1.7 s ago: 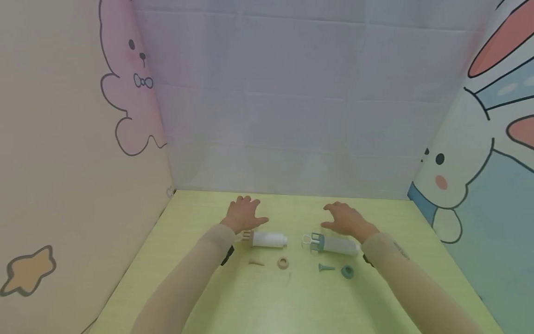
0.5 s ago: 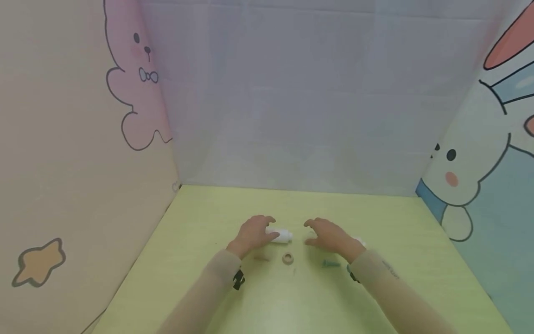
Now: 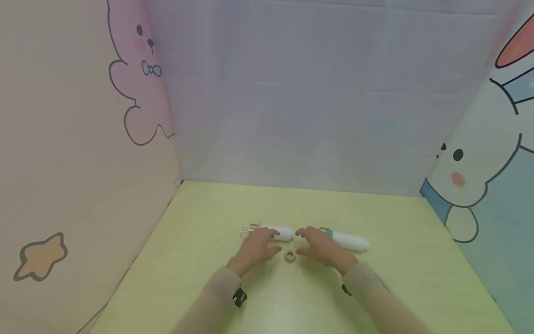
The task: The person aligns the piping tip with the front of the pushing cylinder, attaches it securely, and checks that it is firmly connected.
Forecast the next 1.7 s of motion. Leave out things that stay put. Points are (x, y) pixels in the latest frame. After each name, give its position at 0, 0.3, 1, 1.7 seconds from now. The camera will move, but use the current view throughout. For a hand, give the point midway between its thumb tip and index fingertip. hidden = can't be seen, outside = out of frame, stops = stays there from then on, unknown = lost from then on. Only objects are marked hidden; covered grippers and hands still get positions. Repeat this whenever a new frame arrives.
left hand: (279, 241) (275, 246) (260, 255) (259, 256)
right hand: (295, 243) (292, 249) (287, 257) (286, 257)

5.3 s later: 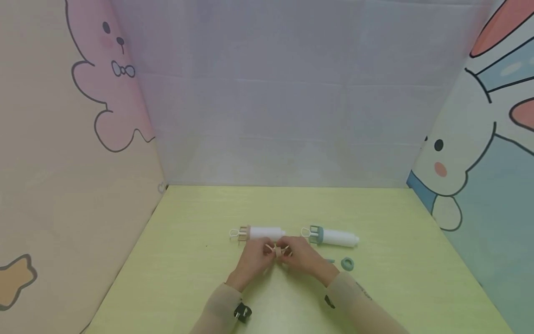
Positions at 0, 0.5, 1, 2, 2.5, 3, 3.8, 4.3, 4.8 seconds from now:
pink piping tip: (279, 250) (281, 250) (283, 250) (286, 248) (287, 248) (287, 248) (291, 248) stops
left hand: (273, 251) (274, 252) (275, 250) (277, 250) (280, 250) (281, 250) (268, 234) stops

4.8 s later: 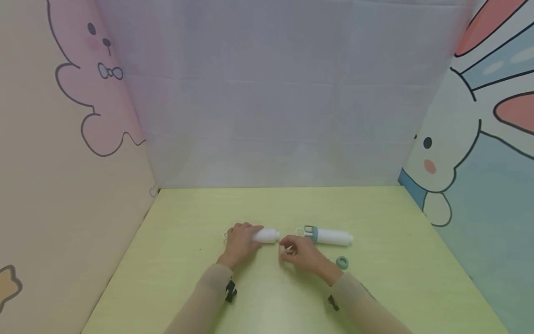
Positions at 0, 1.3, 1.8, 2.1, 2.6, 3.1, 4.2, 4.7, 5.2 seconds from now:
white piping cylinder with pink collar: (259, 236) (259, 239) (262, 241) (264, 242) (265, 244) (264, 243) (263, 247) stops
left hand: (260, 236) (260, 239) (263, 242) (264, 243) (266, 244) stops
right hand: (279, 252) (284, 243) (283, 244) (283, 244) (283, 245) (283, 243) (285, 239) (285, 248) (285, 246)

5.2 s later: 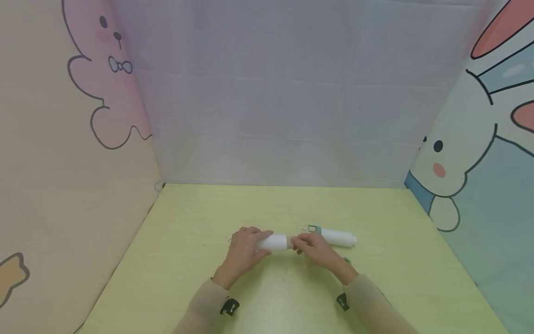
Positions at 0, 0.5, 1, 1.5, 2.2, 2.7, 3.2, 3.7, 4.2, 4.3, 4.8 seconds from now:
white piping cylinder with pink collar: (268, 242) (268, 242) (269, 241) (270, 241) (269, 240) (263, 240) (257, 239) stops
pink piping tip: (299, 243) (299, 242) (301, 242) (302, 243) (300, 242) (295, 243) (287, 240) (279, 242) stops
pink coupler ring: (290, 242) (289, 242) (291, 241) (292, 242) (290, 241) (286, 242) (279, 240) (272, 238) stops
right hand: (290, 242) (289, 243) (289, 242) (289, 243) (287, 243) (283, 243) (275, 241) (270, 238) stops

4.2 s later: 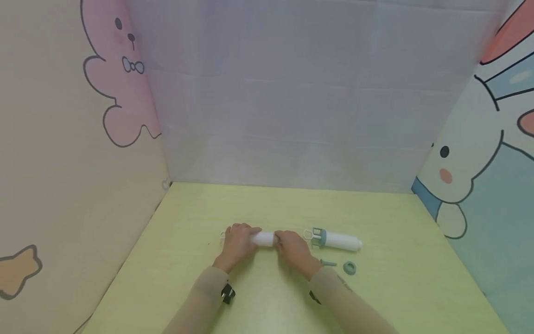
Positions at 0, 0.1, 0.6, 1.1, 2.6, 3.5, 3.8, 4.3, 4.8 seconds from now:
teal piping tip: (329, 263) (329, 263) (329, 263) (329, 263) (329, 263) (321, 266) (320, 265) (319, 260) (317, 254)
teal coupler ring: (350, 267) (350, 267) (350, 267) (350, 267) hidden (344, 265) (343, 267) (342, 263) (334, 256)
left hand: (257, 238) (257, 238) (258, 239) (258, 238) (321, 264) (314, 264) (313, 262) (312, 259) (310, 254)
right hand: (274, 240) (274, 241) (275, 239) (276, 241) (339, 262) (345, 269) (344, 268) (341, 264) (332, 256)

